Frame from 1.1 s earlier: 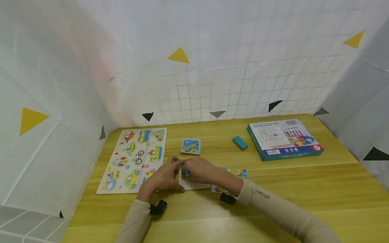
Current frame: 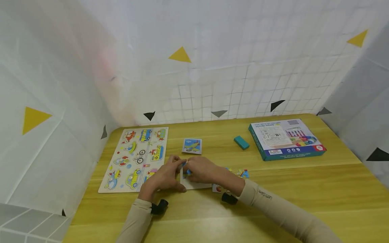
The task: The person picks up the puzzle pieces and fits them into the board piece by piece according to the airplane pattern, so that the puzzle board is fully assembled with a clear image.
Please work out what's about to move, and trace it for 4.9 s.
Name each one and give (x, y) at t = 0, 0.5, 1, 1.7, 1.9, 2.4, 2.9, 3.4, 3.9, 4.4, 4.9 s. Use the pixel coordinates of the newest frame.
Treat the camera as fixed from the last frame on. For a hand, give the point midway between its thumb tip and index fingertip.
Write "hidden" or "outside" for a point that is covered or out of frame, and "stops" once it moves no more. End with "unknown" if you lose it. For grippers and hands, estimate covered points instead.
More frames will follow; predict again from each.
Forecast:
mostly yellow jigsaw piece: (230, 170) (230, 170) (230, 170) (230, 170) (227, 172) (229, 173) (228, 171) (226, 169) (222, 166) (216, 167) (209, 167)
right hand: (191, 176) (198, 165) (211, 162) (228, 172) (230, 175) (231, 176) (229, 176) (228, 173) (224, 170) (217, 170) (211, 171)

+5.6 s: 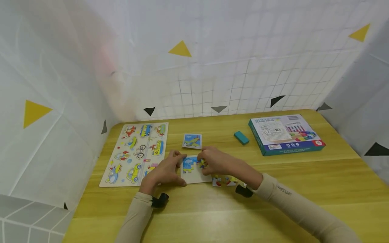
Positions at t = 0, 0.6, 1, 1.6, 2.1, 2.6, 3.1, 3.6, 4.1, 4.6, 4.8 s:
mostly yellow jigsaw piece: (202, 163) (199, 165) (196, 166) stops
right hand: (204, 168) (201, 170) (199, 170) (197, 170) (198, 172) (198, 172) (196, 171) (201, 168) (208, 169) (220, 166) (224, 163)

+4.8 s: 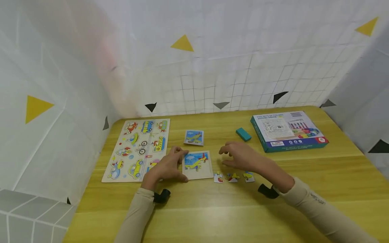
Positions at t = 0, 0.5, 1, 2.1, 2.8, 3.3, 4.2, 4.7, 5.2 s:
mostly blue jigsaw piece: hidden hidden (245, 165) (243, 164) (243, 164) (242, 164) (233, 158) (224, 159) (217, 160)
right hand: (225, 160) (239, 161) (244, 166) (244, 165) (243, 165) (243, 166) (235, 161) (226, 161) (218, 163)

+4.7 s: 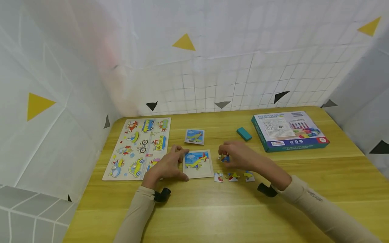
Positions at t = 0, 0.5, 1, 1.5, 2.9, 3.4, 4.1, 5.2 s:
mostly blue jigsaw piece: (224, 158) (217, 159) (210, 161) (206, 163) stops
right hand: (227, 161) (218, 163) (212, 163) (208, 165) (206, 165) (206, 166) (206, 161) (221, 178)

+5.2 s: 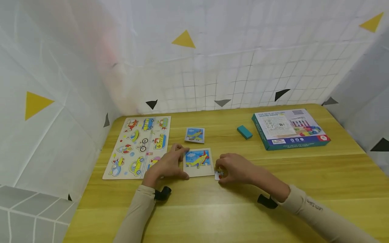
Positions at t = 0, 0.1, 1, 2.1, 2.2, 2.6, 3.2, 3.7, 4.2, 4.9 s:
white and red corner jigsaw piece: (219, 175) (218, 174) (218, 171) (219, 171) (219, 171) (216, 169) (204, 167) (197, 167) (193, 168) (190, 168)
right hand: (222, 177) (221, 177) (218, 173) (221, 174) (221, 174) (218, 171) (207, 170) (200, 170) (195, 172) (193, 173)

